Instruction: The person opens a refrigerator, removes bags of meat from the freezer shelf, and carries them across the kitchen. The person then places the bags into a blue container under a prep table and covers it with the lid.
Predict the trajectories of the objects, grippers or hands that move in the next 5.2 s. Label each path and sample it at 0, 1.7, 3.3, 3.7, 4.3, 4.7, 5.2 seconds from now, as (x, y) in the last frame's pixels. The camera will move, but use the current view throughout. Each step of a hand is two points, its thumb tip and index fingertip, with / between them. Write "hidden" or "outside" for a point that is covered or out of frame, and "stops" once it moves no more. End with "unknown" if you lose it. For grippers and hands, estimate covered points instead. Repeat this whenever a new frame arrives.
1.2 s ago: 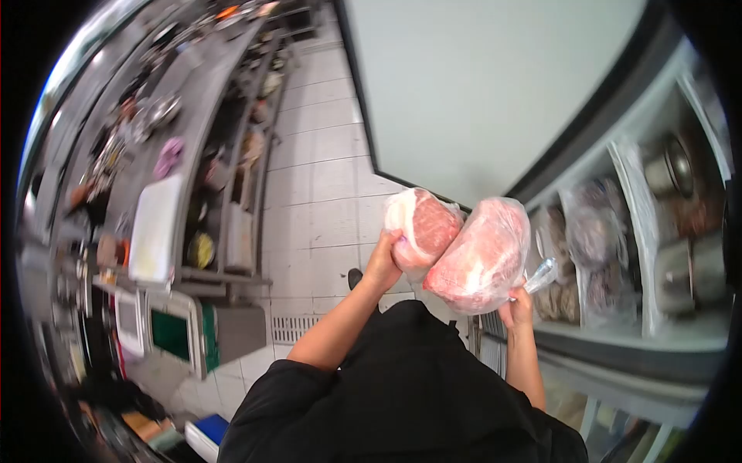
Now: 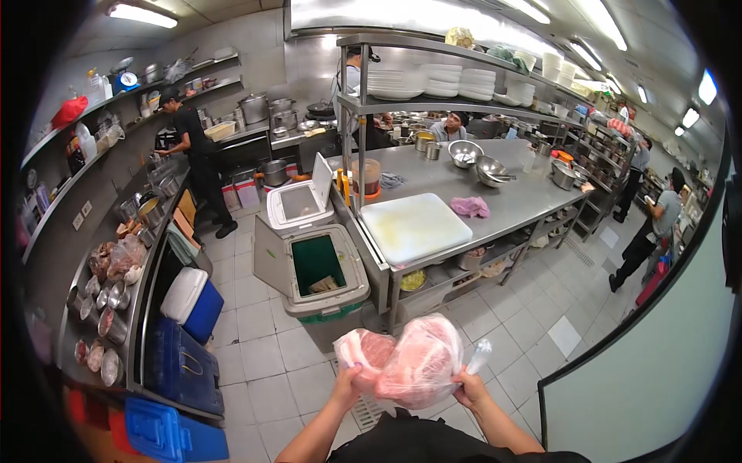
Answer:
small bag of meat: (365, 357) hidden hidden hidden hidden (395, 409) (298, 420)
large bag of meat: (422, 361) (497, 255) (479, 240) (470, 238) (443, 286) (400, 324) (331, 333)
right hand: (454, 378)/(447, 365) (516, 266)/(512, 266) (501, 239)/(498, 245) (493, 241)/(491, 239) (454, 264)/(436, 260) (401, 300)/(389, 298) (324, 314)/(318, 312)

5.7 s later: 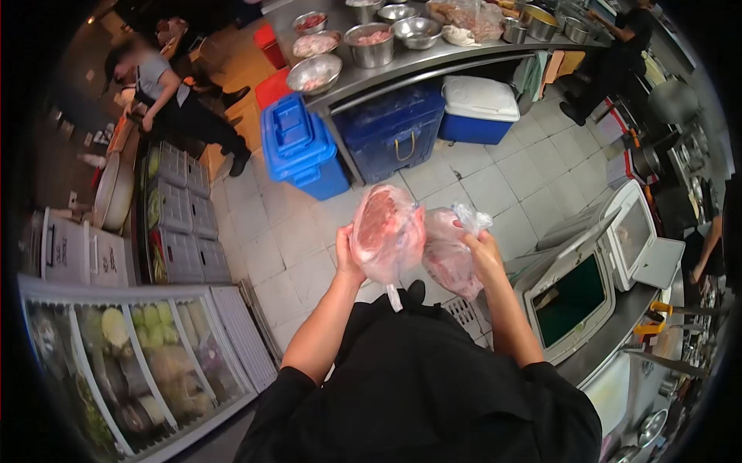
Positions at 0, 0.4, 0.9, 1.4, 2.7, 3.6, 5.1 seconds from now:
small bag of meat: (387, 233) (419, 149) (447, 106) (561, 103) (461, 125) (486, 141) (489, 162)
large bag of meat: (451, 255) (464, 169) (501, 159) (615, 182) (448, 135) (467, 153) (466, 170)
dark blue container lid: (390, 113) (390, 113) (390, 113) (390, 113) (390, 113) (417, 113) (465, 94)
left hand: (352, 224)/(377, 214) (392, 129)/(413, 127) (426, 86)/(441, 89) (547, 78)/(559, 88) (428, 107)/(431, 119) (369, 119)/(366, 130) (431, 93)/(419, 92)
right hand: (463, 237)/(457, 228) (481, 148)/(474, 145) (537, 178)/(534, 172) (638, 214)/(638, 203) (464, 133)/(462, 135) (486, 156)/(484, 156) (485, 177)/(484, 175)

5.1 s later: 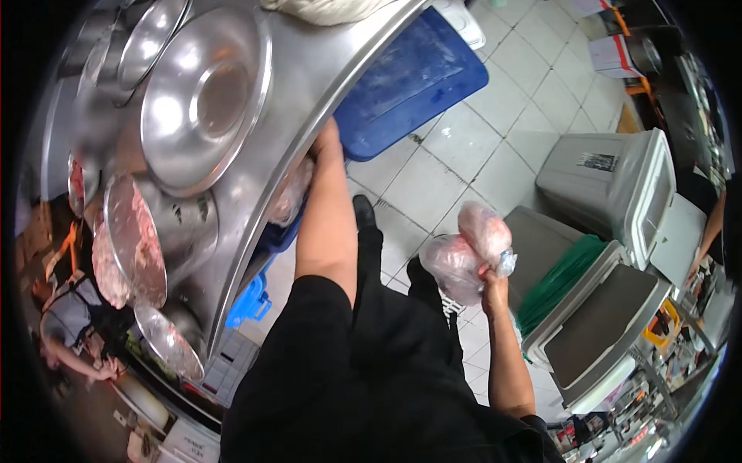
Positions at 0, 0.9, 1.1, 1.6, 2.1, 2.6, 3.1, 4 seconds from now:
small bag of meat: (485, 231) (411, 250) (398, 249) (339, 140) (314, 122) stops
large bag of meat: (452, 267) (451, 249) (439, 253) (463, 259) (441, 248) (331, 218) (302, 138) (299, 142)
dark blue container lid: (400, 83) (397, 115) stops
left hand: (330, 104)/(308, 107) (354, 220)/(384, 221) (340, 227)/(362, 215) (291, 129)/(278, 124) (324, 127)/(315, 114) (282, 223)/(303, 215) (260, 141)/(266, 139) (294, 139)/(271, 133)
right hand: (485, 276)/(482, 271) (426, 297)/(423, 294) (421, 301)/(419, 296) (450, 279)/(452, 272) (435, 266)/(434, 260) (315, 282)/(309, 274) (422, 269)/(417, 257) (436, 214)/(433, 208)

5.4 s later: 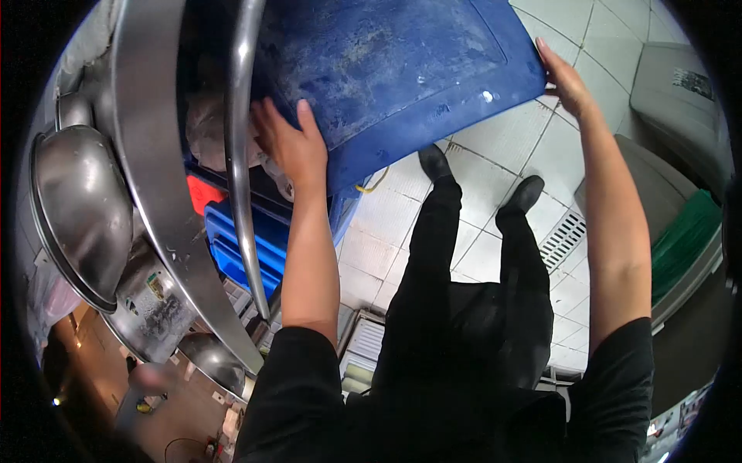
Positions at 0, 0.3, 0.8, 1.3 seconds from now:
dark blue container lid: (388, 75) (391, 78) (330, 128) (286, 163)
left hand: (310, 103)/(270, 95) (267, 97)/(261, 111) (260, 211)/(261, 206) (280, 191)/(260, 193)
right hand: (536, 39)/(526, 48) (498, 40)/(504, 39) (431, 65)/(444, 20) (290, 70)/(294, 29)

